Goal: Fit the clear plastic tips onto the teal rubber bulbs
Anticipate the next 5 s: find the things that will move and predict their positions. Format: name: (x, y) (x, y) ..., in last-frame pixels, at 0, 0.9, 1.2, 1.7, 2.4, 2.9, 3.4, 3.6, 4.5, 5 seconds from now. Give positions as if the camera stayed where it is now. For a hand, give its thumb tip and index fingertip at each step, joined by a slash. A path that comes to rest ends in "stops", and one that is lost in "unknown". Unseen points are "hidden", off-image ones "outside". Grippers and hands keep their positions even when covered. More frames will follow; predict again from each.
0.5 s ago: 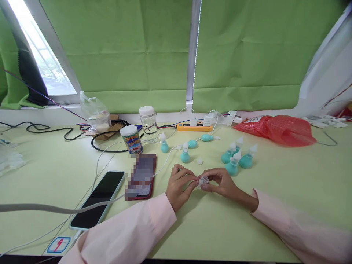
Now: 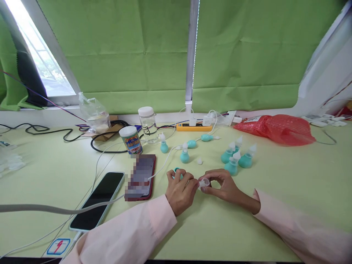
teal rubber bulb: (178, 173) (178, 173) (178, 173) (178, 173) (176, 174) (178, 171) (181, 173) (180, 168) (182, 166) (182, 166)
teal rubber bulb: (185, 158) (185, 158) (185, 158) (185, 158) (185, 158) (185, 158) (185, 158) (185, 156) (210, 192) (214, 184)
clear plastic tip: (204, 183) (204, 182) (203, 183) (204, 187) (202, 172) stops
clear plastic tip: (185, 147) (185, 147) (185, 147) (185, 147) (185, 147) (185, 147) (185, 147) (185, 147) (192, 185) (200, 177)
left hand: (196, 182)/(198, 185) (198, 184)/(203, 180) (199, 184)/(201, 185) (199, 188)/(201, 189) (189, 180)/(189, 184) (185, 176)/(189, 178) (180, 178)/(188, 167) (181, 173)/(186, 163) (189, 171)/(182, 189) (192, 176)/(187, 179)
right hand: (202, 188)/(200, 186) (202, 186)/(203, 186) (202, 189)/(203, 188) (202, 193)/(204, 191) (200, 176)/(198, 172) (197, 172)/(194, 167) (198, 163)/(198, 149) (187, 157)/(190, 145) (202, 195)/(201, 188) (205, 185)/(206, 177)

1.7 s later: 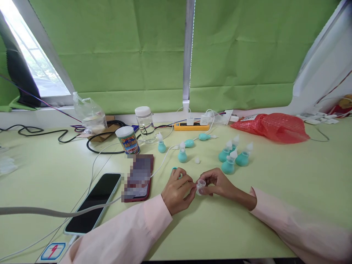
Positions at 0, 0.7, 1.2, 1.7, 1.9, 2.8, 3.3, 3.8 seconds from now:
teal rubber bulb: (177, 173) (174, 174) (175, 171) (179, 173) (178, 168) stops
teal rubber bulb: (182, 157) (182, 157) (182, 157) (182, 157) (183, 156) (207, 191) (211, 183) (205, 181)
clear plastic tip: (201, 186) (199, 171) stops
clear plastic tip: (182, 147) (182, 147) (182, 147) (182, 147) (182, 147) (189, 185) (197, 176) (192, 174)
left hand: (196, 187)/(198, 189) (187, 180)/(186, 184) (183, 176)/(186, 178) (178, 178)/(186, 167) (178, 172)/(184, 162) (187, 170)/(179, 189) (190, 176)/(185, 178) (187, 177)/(187, 173)
right hand: (199, 193)/(201, 190) (198, 175)/(195, 172) (195, 171)/(192, 166) (196, 162)/(196, 148) (184, 156)/(187, 144) (200, 194)/(198, 188) (202, 184)/(203, 176) (197, 181)/(199, 178)

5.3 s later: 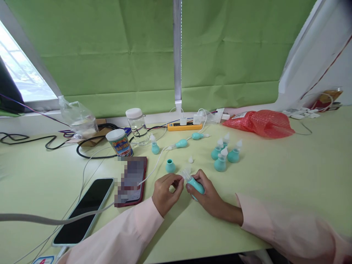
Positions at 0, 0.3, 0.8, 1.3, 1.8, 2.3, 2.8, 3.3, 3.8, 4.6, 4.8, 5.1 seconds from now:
teal rubber bulb: (196, 186) (196, 187) (196, 188) (196, 185) (197, 182) (193, 193) (198, 191) (181, 152) (180, 158) stops
teal rubber bulb: (220, 165) (220, 165) (220, 165) (220, 165) (220, 165) (220, 165) (220, 165) (220, 165) (208, 177) (187, 198) (184, 194) (182, 193)
clear plastic tip: (186, 177) (186, 178) (186, 176) (188, 174) (187, 173) (181, 189) (175, 183) (184, 181) (182, 180) (180, 177) stops
clear plastic tip: (223, 155) (223, 155) (223, 155) (223, 155) (223, 155) (223, 155) (223, 155) (223, 155) (214, 166) (197, 186) (190, 183) (191, 182)
left hand: (183, 181)/(185, 182) (181, 182)/(184, 186) (182, 180)/(184, 175) (181, 182)/(183, 185) (173, 176)/(176, 180) (185, 179)/(178, 193) (178, 173)/(174, 189) (181, 185)/(184, 178) (178, 184)/(182, 176) (196, 200)/(195, 200) (192, 197)/(189, 201) (192, 194)/(190, 192)
right hand: (188, 185)/(194, 185) (188, 185)/(194, 185) (189, 181)/(195, 183) (190, 178)/(196, 180) (189, 181)/(195, 178) (185, 198)/(191, 193) (191, 197)/(193, 185) (179, 153)/(178, 147) (199, 151)/(197, 140) (187, 176)/(201, 187) (181, 169)/(197, 176) (188, 161)/(192, 168)

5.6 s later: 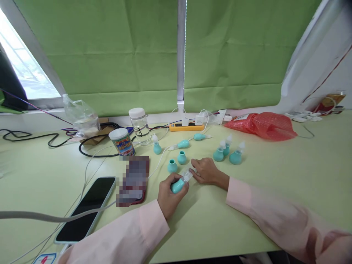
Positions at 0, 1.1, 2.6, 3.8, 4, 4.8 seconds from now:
teal rubber bulb: (178, 186) (176, 181) (169, 174) stops
clear plastic tip: (188, 176) (197, 176) (192, 179) (192, 184) (191, 184) (196, 174)
left hand: (188, 183)/(184, 184) (185, 181)/(183, 179) (190, 184)/(193, 181) (188, 187)/(191, 191) (187, 188)/(188, 192) (179, 186)/(177, 191)
right hand: (191, 169)/(193, 167) (189, 171)/(202, 176) (187, 195)/(189, 189) (191, 196)/(192, 192) (190, 197)/(191, 193) (198, 170)/(204, 162)

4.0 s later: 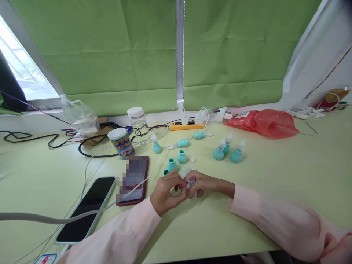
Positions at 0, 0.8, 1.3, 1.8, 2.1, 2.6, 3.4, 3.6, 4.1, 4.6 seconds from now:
teal rubber bulb: (219, 154) (217, 152) (215, 151) (185, 197) (182, 194) (179, 190) (188, 195) (185, 189) (175, 192) (174, 196)
clear plastic tip: (191, 184) (196, 173) (196, 175) hidden hidden hidden hidden hidden hidden hidden
clear plastic tip: (223, 144) (223, 144) (219, 144) (192, 187) (191, 187) (188, 179) (193, 164) (189, 166) (189, 183) (182, 182)
left hand: (187, 188)/(188, 192) (179, 185)/(177, 190) (186, 191)/(189, 188) (195, 198)/(194, 195) (193, 195)/(190, 189) (190, 188)/(187, 195) (197, 200)/(195, 192) (192, 191)/(191, 180) (184, 188)/(187, 177) (182, 187)/(181, 179)
right hand: (190, 197)/(191, 193) (198, 169)/(204, 162) (218, 147)/(223, 147) (187, 183)/(203, 189) (192, 157)/(204, 167) (188, 165)/(196, 169) (187, 158)/(198, 167) (185, 157)/(196, 168) (179, 173)/(194, 189) (191, 187)/(185, 181)

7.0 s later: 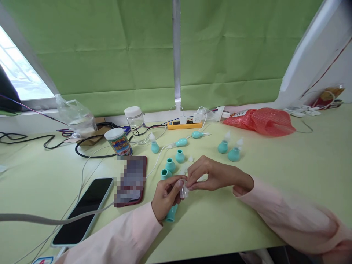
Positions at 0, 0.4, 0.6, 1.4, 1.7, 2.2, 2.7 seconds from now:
clear plastic tip: (183, 190) (185, 192) (183, 190) (182, 186) (182, 183) (180, 180) (180, 180)
left hand: (184, 181)/(189, 179) (187, 182)/(193, 183) (185, 180)/(190, 181) (182, 176)/(186, 177) (181, 176)/(184, 173) (180, 178)/(182, 173) (179, 179)/(181, 175)
right hand: (192, 193)/(187, 194) (194, 195)/(187, 191) (191, 193)/(185, 190) (189, 187)/(188, 191) (188, 179)/(186, 181) (189, 166)/(187, 168) (190, 176)/(190, 180)

